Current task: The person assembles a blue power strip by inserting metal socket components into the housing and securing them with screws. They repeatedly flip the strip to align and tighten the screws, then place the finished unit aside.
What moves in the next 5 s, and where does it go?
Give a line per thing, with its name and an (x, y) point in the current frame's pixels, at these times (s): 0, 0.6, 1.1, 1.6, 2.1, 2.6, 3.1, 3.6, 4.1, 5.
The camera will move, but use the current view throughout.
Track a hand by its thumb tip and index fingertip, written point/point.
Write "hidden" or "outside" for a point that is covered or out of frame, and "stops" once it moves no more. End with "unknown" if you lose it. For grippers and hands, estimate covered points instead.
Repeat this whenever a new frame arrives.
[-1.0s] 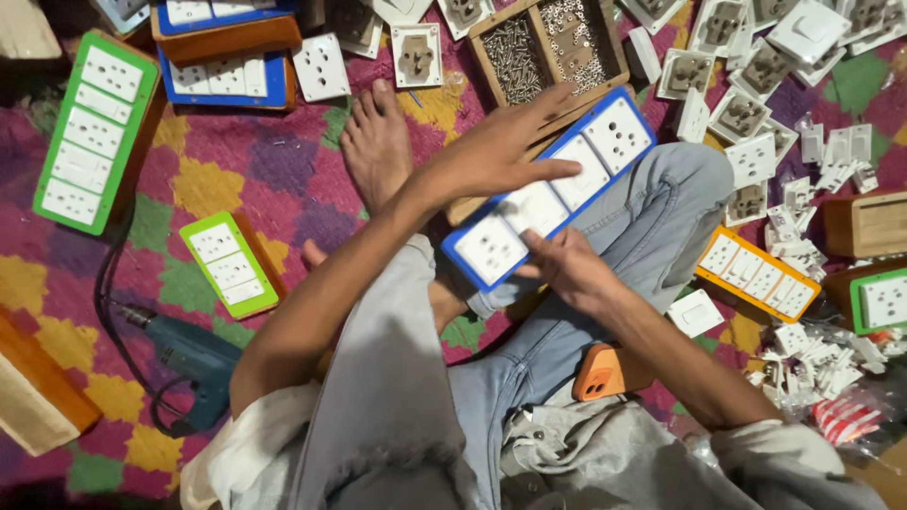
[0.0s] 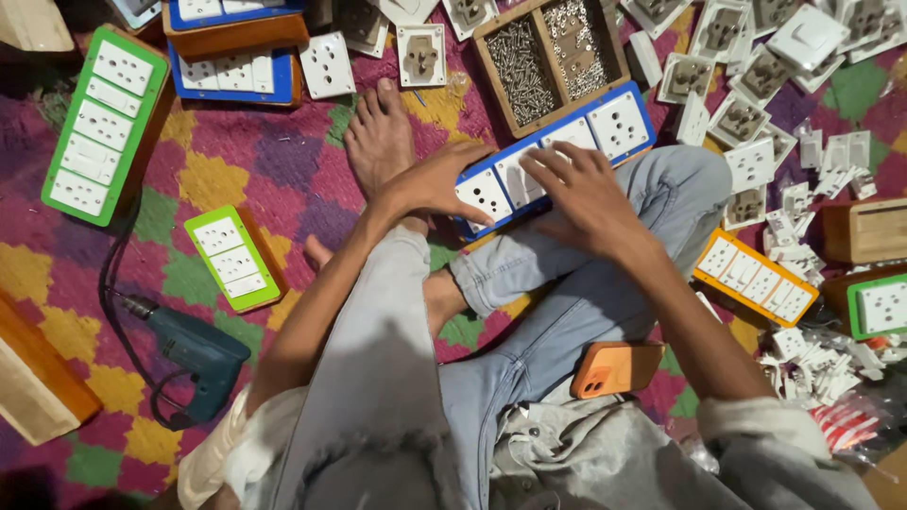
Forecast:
blue power strip with white sockets and wooden base: (553, 162) (543, 171) (578, 25) outside outside stops
left hand: (485, 221)/(496, 148) (381, 95)/(426, 91) (370, 73)/(423, 74) (361, 92)/(409, 88) (391, 91)/(414, 86) (373, 89)/(382, 97) (401, 97)/(386, 90) (395, 93)/(387, 85) (408, 100)/(386, 87) (403, 96)/(380, 88)
right hand: (536, 229)/(524, 163) (536, 220)/(498, 151) (546, 78)/outside unknown

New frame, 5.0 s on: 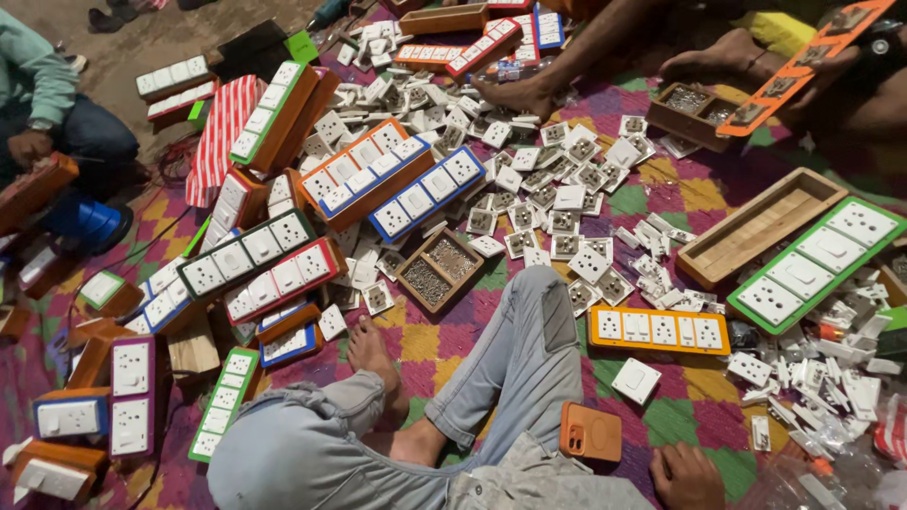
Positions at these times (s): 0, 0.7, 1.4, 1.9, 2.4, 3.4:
light blue faceplate with empty cutouts: hidden (589, 188) (606, 215) (552, 177) (559, 174) (484, 235)
empty wooden housing box: hidden (558, 179) (558, 179) (558, 179) (559, 177) (499, 230)
left hand: (366, 320)/(356, 323) (368, 314)/(360, 319) (417, 341)/(417, 340) (397, 329)/(401, 329) (394, 331)/(399, 330) (389, 321)/(399, 320)
right hand: (654, 450)/(663, 452) (663, 429)/(671, 441) (546, 254)/(573, 211) (506, 223)/(513, 167) (522, 225)/(518, 181) (498, 249)/(456, 212)

